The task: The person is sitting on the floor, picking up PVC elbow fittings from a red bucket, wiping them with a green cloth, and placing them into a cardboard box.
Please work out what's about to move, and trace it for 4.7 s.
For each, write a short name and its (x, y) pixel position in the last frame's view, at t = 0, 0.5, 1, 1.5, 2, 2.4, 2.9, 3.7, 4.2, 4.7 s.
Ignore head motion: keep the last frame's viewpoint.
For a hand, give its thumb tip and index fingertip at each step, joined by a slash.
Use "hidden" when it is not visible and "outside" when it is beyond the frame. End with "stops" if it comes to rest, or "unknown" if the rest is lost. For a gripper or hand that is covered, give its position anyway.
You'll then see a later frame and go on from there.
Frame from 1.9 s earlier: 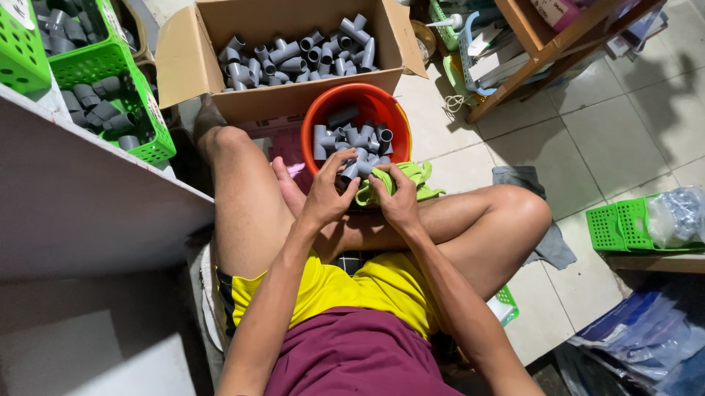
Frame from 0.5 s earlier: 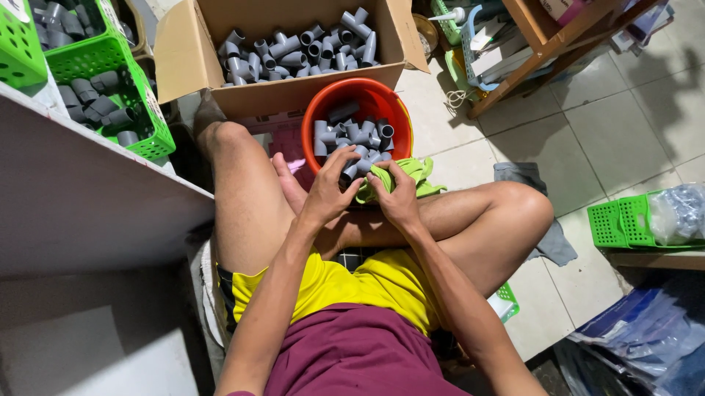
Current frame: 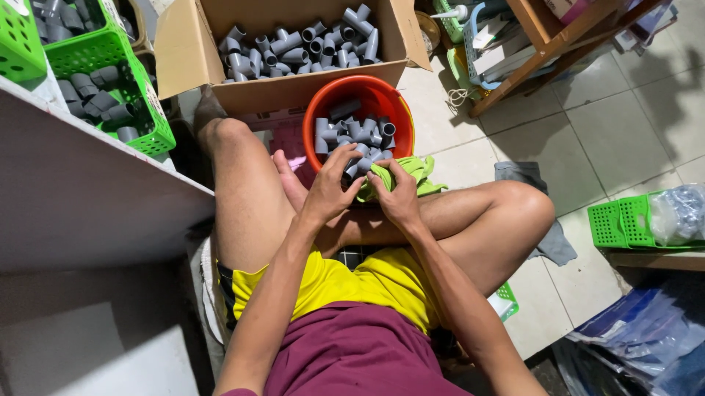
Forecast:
gray PVC tee fitting: (359, 166) (359, 166) (359, 166) (356, 167) (356, 166) (341, 152) (352, 169) (360, 163) stops
left hand: (363, 179)/(363, 154) (363, 180)/(362, 155) (362, 181)/(362, 156) (362, 176)/(363, 156) (354, 172)/(355, 148) (347, 168)/(331, 137) (361, 179)/(357, 150) stops
right hand: (367, 176)/(370, 167) (367, 175)/(370, 166) (367, 176)/(370, 166) (371, 175)/(370, 167) (375, 179)/(371, 168) (392, 165)/(394, 154) (371, 174)/(369, 165) (377, 170)/(371, 171) (376, 174)/(370, 170) (380, 175)/(372, 169)

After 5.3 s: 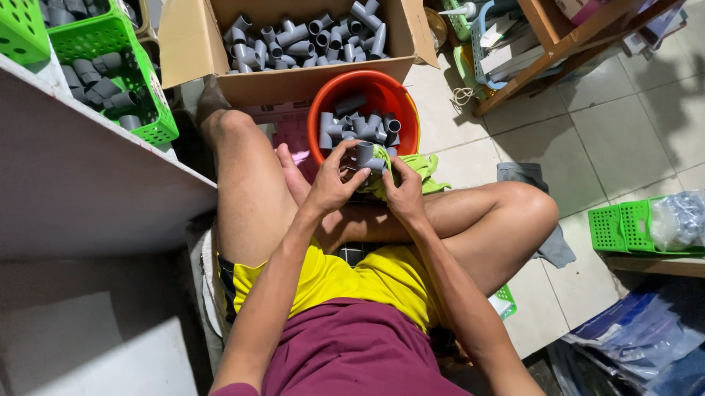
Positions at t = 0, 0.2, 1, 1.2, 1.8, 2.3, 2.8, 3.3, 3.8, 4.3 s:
gray PVC tee fitting: (368, 157) (368, 158) (369, 158) (369, 159) (359, 150) (358, 154) (360, 151) (355, 153) (368, 163) (370, 165)
left hand: (369, 172)/(364, 143) (369, 171)/(364, 143) (368, 172)/(364, 144) (368, 172)/(364, 144) (362, 162)/(352, 134) (362, 170)/(355, 141) (362, 163)/(353, 136) (361, 165)/(351, 138) (371, 173)/(364, 144) (369, 174)/(363, 145)
right hand: (383, 172)/(375, 163) (383, 172)/(375, 165) (383, 172)/(375, 164) (383, 172)/(375, 164) (372, 172)/(370, 169) (377, 171)/(376, 165) (376, 169)/(374, 167) (368, 175)/(371, 174) (390, 155)/(386, 156) (393, 153)/(384, 150)

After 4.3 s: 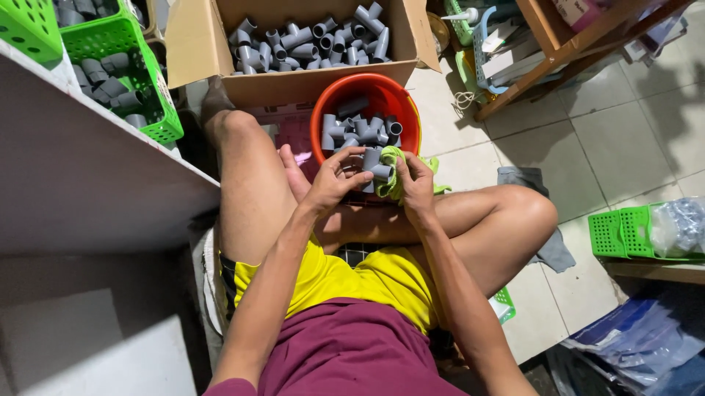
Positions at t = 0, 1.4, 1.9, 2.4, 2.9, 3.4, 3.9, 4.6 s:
gray PVC tee fitting: (373, 169) (369, 171) (375, 171) (370, 168) (383, 179) (383, 180) (386, 179) (365, 165)
green cloth: (401, 174) (396, 182) (405, 183) (402, 179) (413, 183) (414, 185) (414, 183) (396, 179)
left hand: (372, 178)/(367, 149) (372, 187)/(370, 157) (377, 180)/(375, 152) (373, 180)/(374, 144) (388, 195)/(386, 156) unknown
right hand: (396, 157)/(387, 155) (389, 171)/(391, 170) (391, 172)/(394, 159) (388, 173)/(394, 161) (400, 171)/(393, 167) (400, 172)/(396, 180) (404, 166)/(395, 165) (397, 165)/(402, 160)

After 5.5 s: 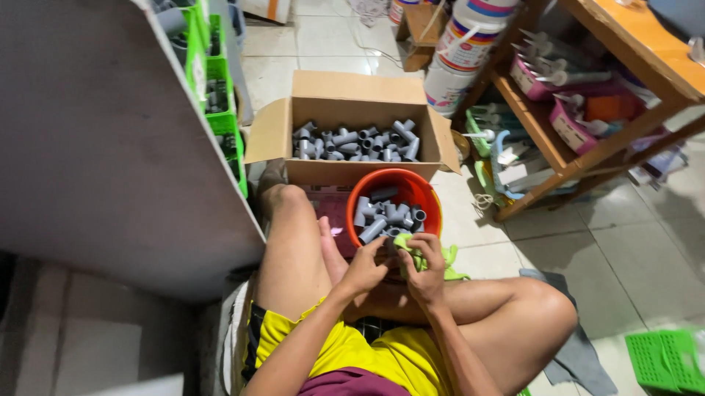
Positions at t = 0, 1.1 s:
right hand: (400, 251)/(405, 245) (417, 244)/(412, 247)

